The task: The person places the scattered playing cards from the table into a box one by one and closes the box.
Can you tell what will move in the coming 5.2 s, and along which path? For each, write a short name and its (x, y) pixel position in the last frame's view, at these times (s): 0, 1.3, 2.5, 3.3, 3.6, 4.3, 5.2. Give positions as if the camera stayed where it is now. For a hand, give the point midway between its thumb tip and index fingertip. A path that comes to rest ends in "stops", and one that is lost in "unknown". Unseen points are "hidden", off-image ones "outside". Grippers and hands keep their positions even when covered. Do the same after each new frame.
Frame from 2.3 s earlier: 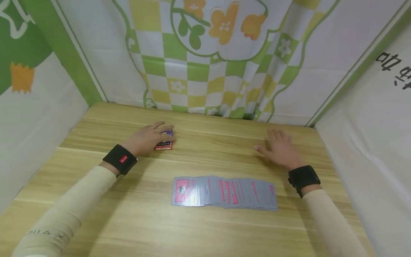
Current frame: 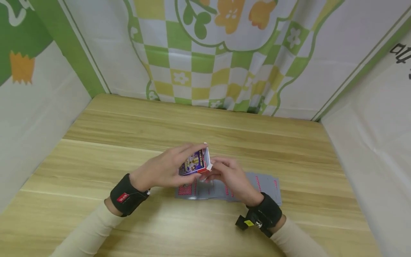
purple playing card box: (195, 162) (187, 154) (168, 148) (171, 150) (172, 151) (178, 154) (175, 153)
red-backed playing card: (186, 188) (186, 188) (188, 178) (196, 144) (197, 144) (189, 154) hidden
left hand: (197, 160) (192, 156) (172, 151) (175, 152) (177, 152) stops
right hand: (200, 162) (193, 165) (185, 173) (200, 135) (199, 136) (183, 148) (191, 171)

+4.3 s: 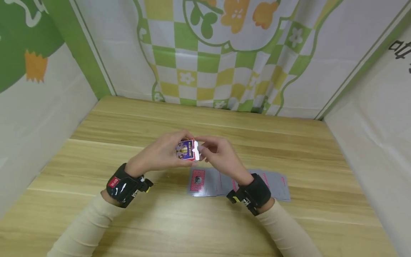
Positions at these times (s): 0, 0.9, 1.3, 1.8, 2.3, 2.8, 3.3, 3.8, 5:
red-backed playing card: (198, 181) (199, 175) (205, 156) (207, 143) (197, 150) hidden hidden hidden hidden
red-backed playing card: hidden hidden (201, 175) (201, 175) (201, 175) (201, 175) (203, 172) (206, 155) hidden
right hand: (191, 143) (199, 168) (200, 149) (204, 134) (192, 143) (194, 151) (201, 169) (208, 145) (190, 151)

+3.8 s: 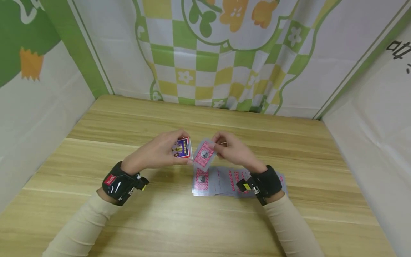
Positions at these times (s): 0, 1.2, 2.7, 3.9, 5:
red-backed playing card: (202, 179) (202, 179) (212, 143) hidden hidden
right hand: (206, 145) (188, 150) (208, 133) (193, 149) (203, 170)

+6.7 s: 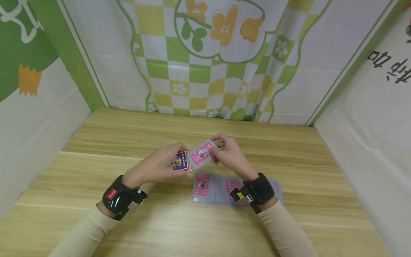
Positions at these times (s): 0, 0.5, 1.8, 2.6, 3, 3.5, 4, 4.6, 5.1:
red-backed playing card: (202, 184) (202, 184) (204, 152) (191, 157) hidden hidden hidden hidden hidden
red-backed playing card: hidden hidden (203, 186) (203, 186) (203, 186) (204, 183) (206, 160) (201, 153) (196, 154)
right hand: (204, 145) (183, 161) (205, 144) (188, 157) (194, 164) (201, 179) (208, 147) (206, 144) (198, 151)

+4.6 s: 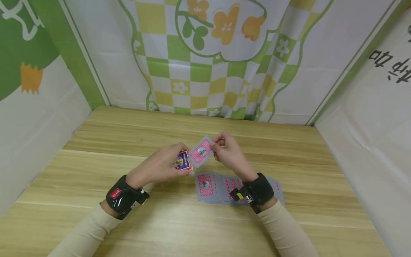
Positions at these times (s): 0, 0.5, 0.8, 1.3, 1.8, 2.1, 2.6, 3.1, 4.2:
red-backed playing card: (205, 185) (205, 185) (205, 185) (205, 184) (205, 177) (208, 155) (202, 153) (193, 158) hidden
right hand: (207, 142) (199, 149) (188, 162) (200, 178) (203, 167) (207, 148) (203, 146) (186, 156) (205, 171)

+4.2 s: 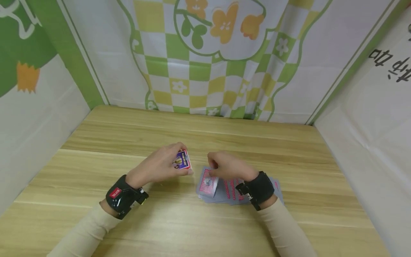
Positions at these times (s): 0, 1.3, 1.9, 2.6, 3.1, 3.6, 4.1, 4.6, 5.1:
red-backed playing card: (208, 182) (192, 156) hidden hidden hidden hidden hidden hidden hidden
red-backed playing card: hidden (209, 185) (209, 185) (209, 171) (205, 156) (195, 157) hidden hidden hidden
right hand: (204, 170) (187, 156) (204, 171) (207, 160) (203, 144) (192, 150) (189, 157) (209, 180) (210, 172)

